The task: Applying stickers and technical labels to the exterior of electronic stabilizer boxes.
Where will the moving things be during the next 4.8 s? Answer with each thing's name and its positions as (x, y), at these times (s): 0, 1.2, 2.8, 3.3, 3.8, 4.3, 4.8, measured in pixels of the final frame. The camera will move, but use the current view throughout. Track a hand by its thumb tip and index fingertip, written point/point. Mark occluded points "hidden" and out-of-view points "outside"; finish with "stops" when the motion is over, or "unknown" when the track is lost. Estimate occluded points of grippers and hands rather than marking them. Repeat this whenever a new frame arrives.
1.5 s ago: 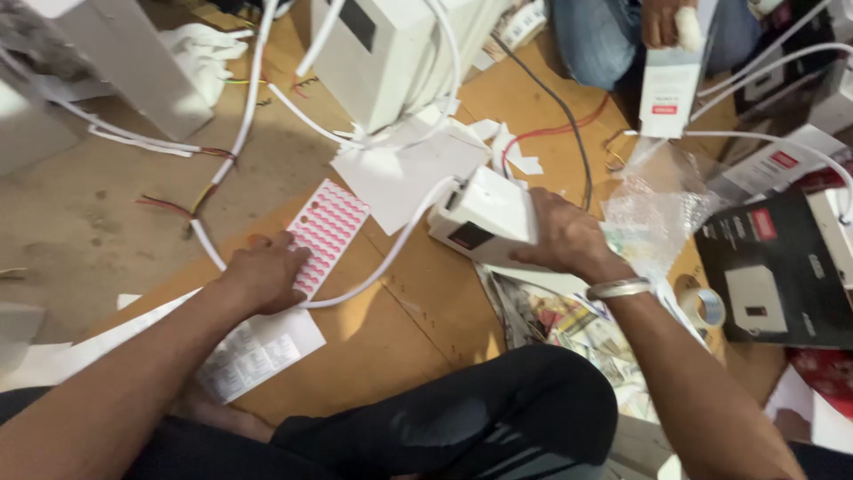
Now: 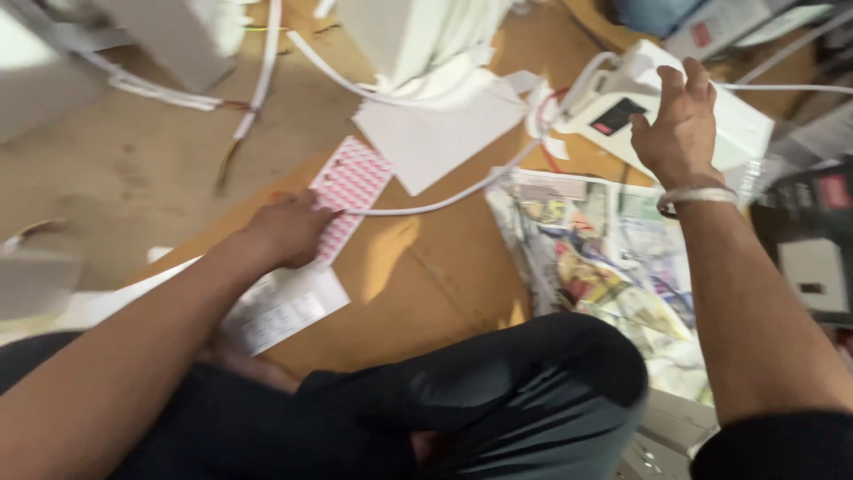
white stabilizer box: (660, 120) (693, 192) stops
white stabilizer box: (666, 427) (666, 427) (726, 260) (736, 269) (751, 281) (768, 295) (768, 295)
white stabilizer box: hidden outside outside outside outside outside (641, 205)
left hand: (307, 237)/(332, 214) (284, 243)/(291, 217) (303, 259)/(313, 231) unknown
right hand: (637, 119)/(663, 69) outside/(800, 435) (744, 286)/(795, 207) unknown

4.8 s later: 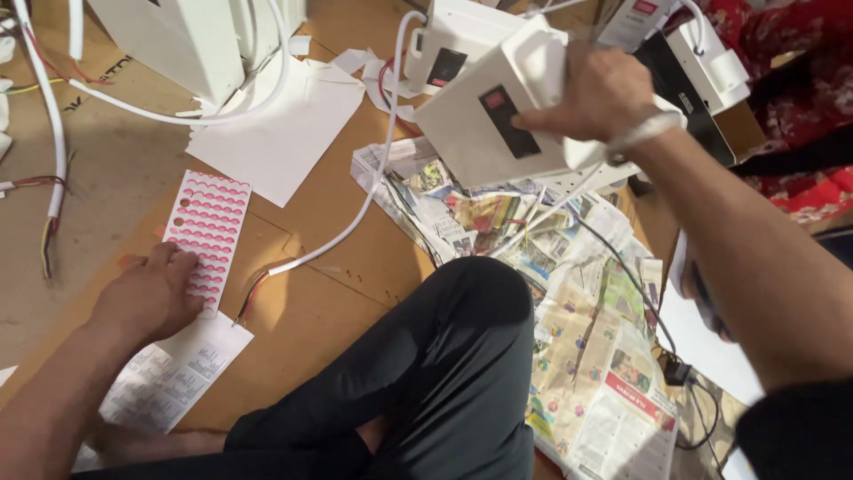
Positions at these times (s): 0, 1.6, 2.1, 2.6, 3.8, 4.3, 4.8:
white stabilizer box: (496, 109) (489, 65) stops
white stabilizer box: hidden outside (683, 466) (678, 478) hidden (706, 202) (676, 182)
right hand: (524, 124)/(579, 86) outside outside/(667, 388) outside/(650, 426) unknown

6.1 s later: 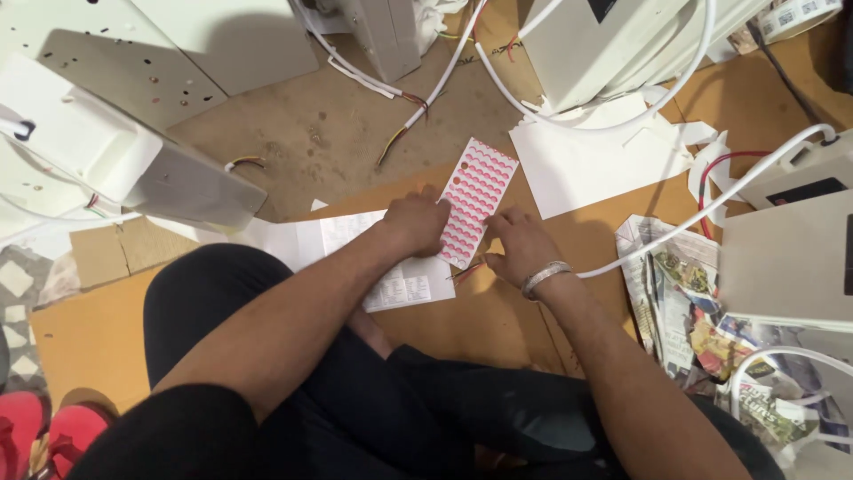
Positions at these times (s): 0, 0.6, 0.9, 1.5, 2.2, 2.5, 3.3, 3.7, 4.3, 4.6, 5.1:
white stabilizer box: (586, 47) (586, 47) (586, 47) (586, 47) (586, 47) outside (603, 20) (566, 297) (546, 361) (537, 353) (537, 353)
sheet of round pink stickers: (473, 203) (468, 200) (465, 199) (469, 199) (460, 177) (458, 159) (463, 153) (454, 145) (532, 152) (565, 164) (526, 197)
left hand: (437, 244)/(439, 214) (435, 219)/(437, 196) (442, 210)/(440, 186) (449, 208)/(445, 187) (444, 168)/(442, 169) (438, 152)/(436, 156) (440, 150)/(438, 156) (430, 147)/(435, 149) (505, 148)/(509, 152) (544, 180)/(554, 174) (511, 135)/(526, 131)
right hand: (489, 260)/(489, 224) (479, 256)/(485, 216) (474, 257)/(476, 217) (480, 256)/(481, 219) outside outside (602, 56)/outside (610, 362)/(647, 288) (574, 403)/(599, 327) (582, 212)/(612, 182) (552, 231)/(571, 200)

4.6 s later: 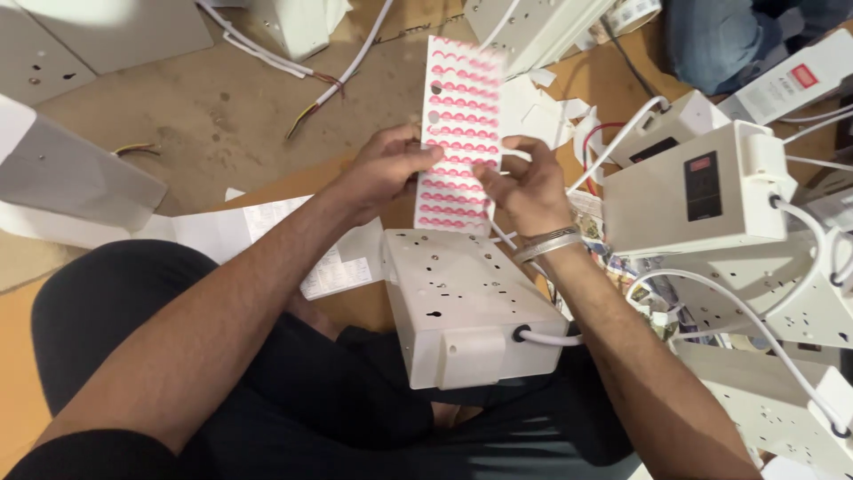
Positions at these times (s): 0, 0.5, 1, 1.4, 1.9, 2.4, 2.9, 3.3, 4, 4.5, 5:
white stabilizer box: (469, 307) (469, 307) (469, 307) (469, 307) (469, 307) (469, 307) (469, 307) (469, 307) (469, 307) (469, 307) (447, 305)
sheet of round pink stickers: (460, 136) (432, 172) (438, 180) (426, 186) (426, 187) (385, 151) (386, 158) (386, 159) (384, 157) (342, 128) (327, 121)
left hand: (441, 150)/(450, 144) (405, 108)/(419, 105) (429, 118)/(439, 117) (426, 114)/(436, 122) (429, 114)/(441, 125) (368, 87)/(378, 94) (363, 90)/(367, 100) (363, 92)/(361, 105) (362, 86)/(364, 97) (288, 81)/(292, 92) (348, 96)/(343, 92)
right hand: (479, 176)/(501, 147) (456, 197)/(469, 166) (458, 131)/(480, 105) (436, 131)/(452, 104) (441, 136)/(447, 117) (474, 230)/(467, 227) (455, 248)/(457, 243) (444, 259)/(443, 256) (441, 249)/(443, 233) (456, 215)/(469, 198) (473, 375)/(461, 296)

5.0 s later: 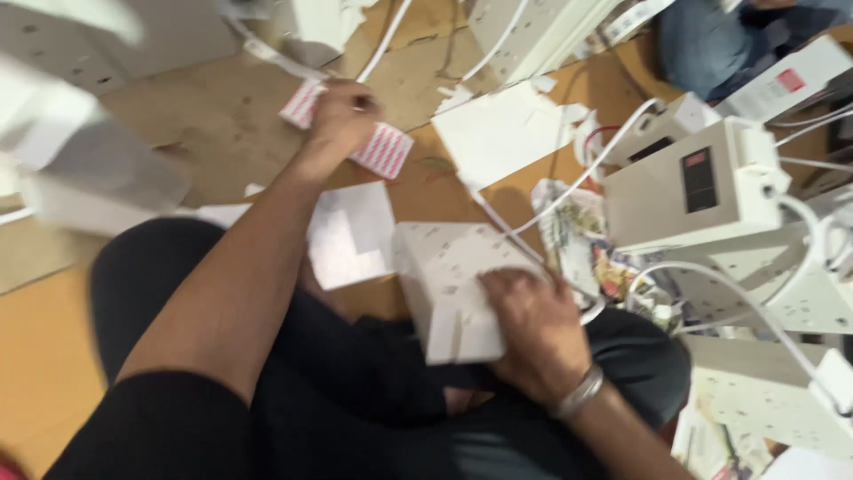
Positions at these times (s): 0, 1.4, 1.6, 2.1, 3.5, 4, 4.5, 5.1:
white stabilizer box: (467, 291) (498, 176) (481, 196) (473, 197) (475, 179) (467, 171) (436, 161) (425, 186)
sheet of round pink stickers: (353, 131) (371, 137) stops
left hand: (376, 104)/(372, 101) (348, 248)/(350, 229) (366, 222)/(359, 203) (442, 204)/(429, 151) (438, 189)/(418, 136) (427, 180)/(404, 133) (513, 349)/(484, 348) (434, 369)/(431, 360)
right hand: (491, 360)/(480, 281) (541, 250)/(589, 164) (515, 250)/(541, 179) (507, 237)/(527, 166) (520, 214)/(524, 136) (514, 210)/(518, 135) (499, 212)/(502, 133) (493, 237)/(500, 156)

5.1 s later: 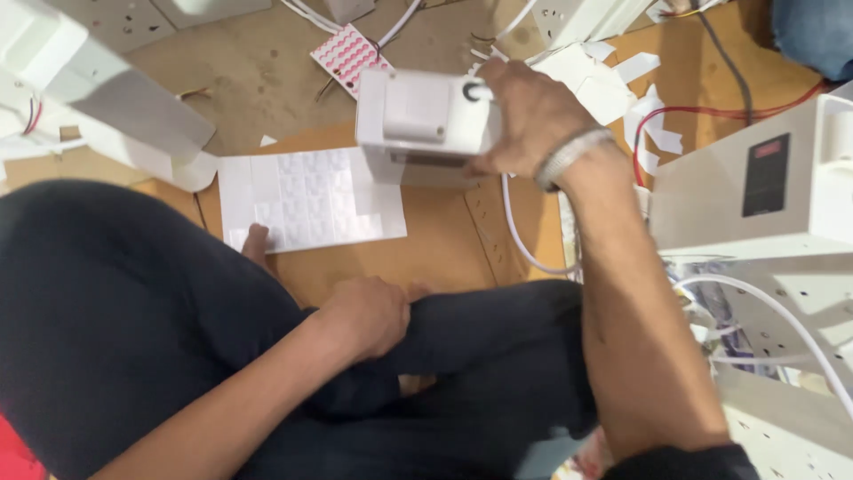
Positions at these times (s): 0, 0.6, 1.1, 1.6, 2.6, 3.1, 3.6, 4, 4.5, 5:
white stabilizer box: (426, 123) (452, 199) (423, 224) (416, 240) stops
sheet of round pink stickers: (353, 60) (353, 60) (353, 60) (353, 60) (313, 67) (289, 68) (290, 74) (288, 89) stops
orange U-shaped template: hidden hidden (401, 130) (401, 130) (401, 130) (401, 130) (401, 130) (401, 130) (414, 138) (481, 39)
left hand: (408, 307)/(410, 300) (397, 156)/(377, 164) (367, 219)/(362, 211) (414, 71)/(399, 3) (293, 49)/(286, 30) (259, 49)/(262, 48) (276, 84)/(266, 69) (315, 80)/(319, 67) (388, 133)/(389, 125) (433, 21)/(409, 39)
right hand: (477, 172)/(493, 81) (479, 237)/(497, 166) (432, 306)/(455, 249) (454, 135)/(476, 92) (411, 116)/(415, 104) (419, 117)/(426, 105) (425, 113)/(434, 98) (450, 114)/(457, 97) (458, 144)/(468, 119) (472, 246)/(499, 181)

